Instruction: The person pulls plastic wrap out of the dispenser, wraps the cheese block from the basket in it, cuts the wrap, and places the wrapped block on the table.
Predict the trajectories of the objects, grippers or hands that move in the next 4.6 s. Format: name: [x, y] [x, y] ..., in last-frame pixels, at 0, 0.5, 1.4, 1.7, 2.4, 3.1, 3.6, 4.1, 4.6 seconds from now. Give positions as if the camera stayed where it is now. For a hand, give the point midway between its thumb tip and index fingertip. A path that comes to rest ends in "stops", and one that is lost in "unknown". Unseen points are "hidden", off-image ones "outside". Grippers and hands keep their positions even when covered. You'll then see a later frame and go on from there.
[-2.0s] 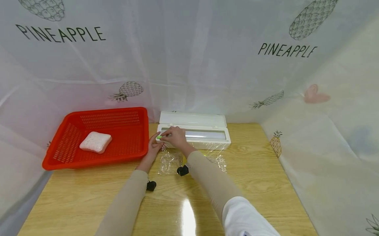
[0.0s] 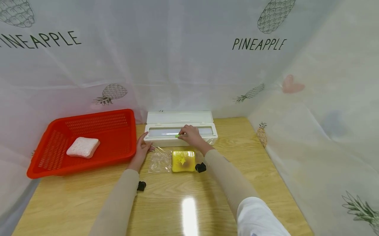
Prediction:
green cutter slider: [177, 136] [186, 136] [200, 135] [203, 135] [211, 135] [215, 134] stops
right hand: [178, 138] [188, 137] [202, 137] [205, 137] [213, 136] [217, 136] [205, 132] [186, 140] [187, 140]

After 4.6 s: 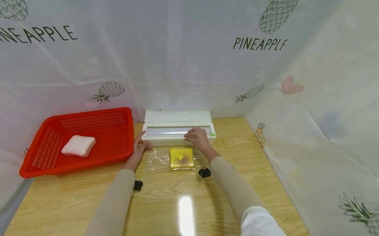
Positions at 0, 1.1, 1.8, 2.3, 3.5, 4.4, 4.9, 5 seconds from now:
left hand: [145, 137] [166, 143] [170, 141] [169, 144] [169, 159] [176, 170] [182, 174] [181, 174]
right hand: [185, 139] [184, 140] [184, 140] [182, 143] [189, 159] [180, 155] [181, 161] [182, 162]

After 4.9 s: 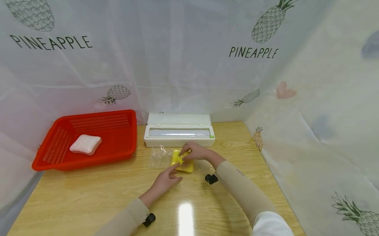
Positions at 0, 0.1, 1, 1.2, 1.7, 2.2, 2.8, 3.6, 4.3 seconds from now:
yellow cheese block: [182, 161] [182, 162] [174, 168] [173, 166] stops
clear plastic wrap sheet: [182, 161] [182, 162] [174, 169] [173, 167] [173, 167] [173, 169] [173, 167] [174, 161] [174, 161]
left hand: [181, 172] [180, 172] [162, 170] [161, 176] [162, 191] [164, 200] [164, 193] [166, 161] [166, 159]
right hand: [181, 160] [182, 160] [180, 168] [181, 166] [183, 184] [183, 194] [183, 193] [183, 163] [185, 160]

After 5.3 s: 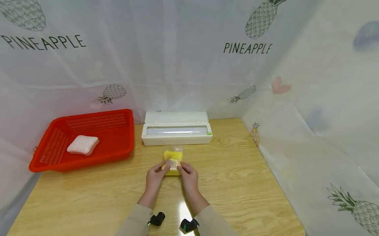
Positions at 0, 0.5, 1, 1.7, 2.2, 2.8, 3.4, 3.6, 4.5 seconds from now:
yellow cheese block: [173, 163] [170, 165] [173, 175] [176, 167] [179, 157] stops
clear plastic wrap sheet: [174, 161] [171, 164] [175, 175] [179, 172] [179, 164] stops
left hand: [167, 165] [165, 163] [173, 169] [165, 154] [163, 178] [170, 185] [173, 189] stops
right hand: [180, 166] [180, 170] [175, 165] [182, 161] [188, 155] [185, 154] [189, 163] [189, 174] [192, 191]

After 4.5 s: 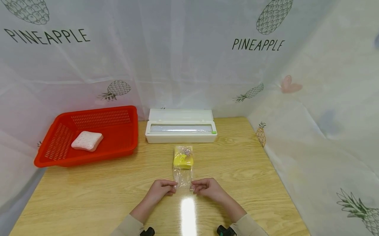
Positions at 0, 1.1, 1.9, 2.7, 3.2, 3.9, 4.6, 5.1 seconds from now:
yellow cheese block: [183, 157] [183, 157] [183, 155] [186, 156] [185, 155] [185, 167] [202, 158] [216, 158]
clear plastic wrap sheet: [183, 166] [182, 154] [183, 153] [186, 157] [185, 155] [186, 167] [204, 158] [217, 158]
left hand: [175, 190] [179, 151] [177, 150] [179, 155] [178, 155] [178, 155] [194, 160] [208, 159]
right hand: [196, 191] [193, 151] [193, 150] [194, 153] [192, 160] [192, 162] [209, 156] [221, 160]

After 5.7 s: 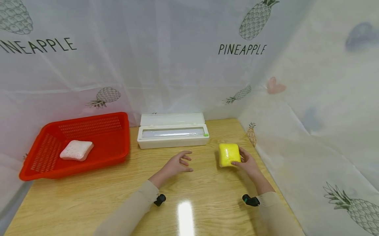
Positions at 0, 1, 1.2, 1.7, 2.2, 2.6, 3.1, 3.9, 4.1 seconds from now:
yellow cheese block: [229, 155] [230, 146] stops
clear plastic wrap sheet: [229, 155] [230, 146] stops
white inner dispenser lid: [173, 133] [173, 133] [173, 133] [173, 130] [173, 126] stops
left hand: [193, 162] [165, 153] [159, 145] [151, 134] [153, 134] [152, 135] [148, 134] [148, 129] [148, 129]
right hand: [237, 156] [235, 144] [224, 137] [197, 133] [190, 135] [190, 135] [192, 134] stops

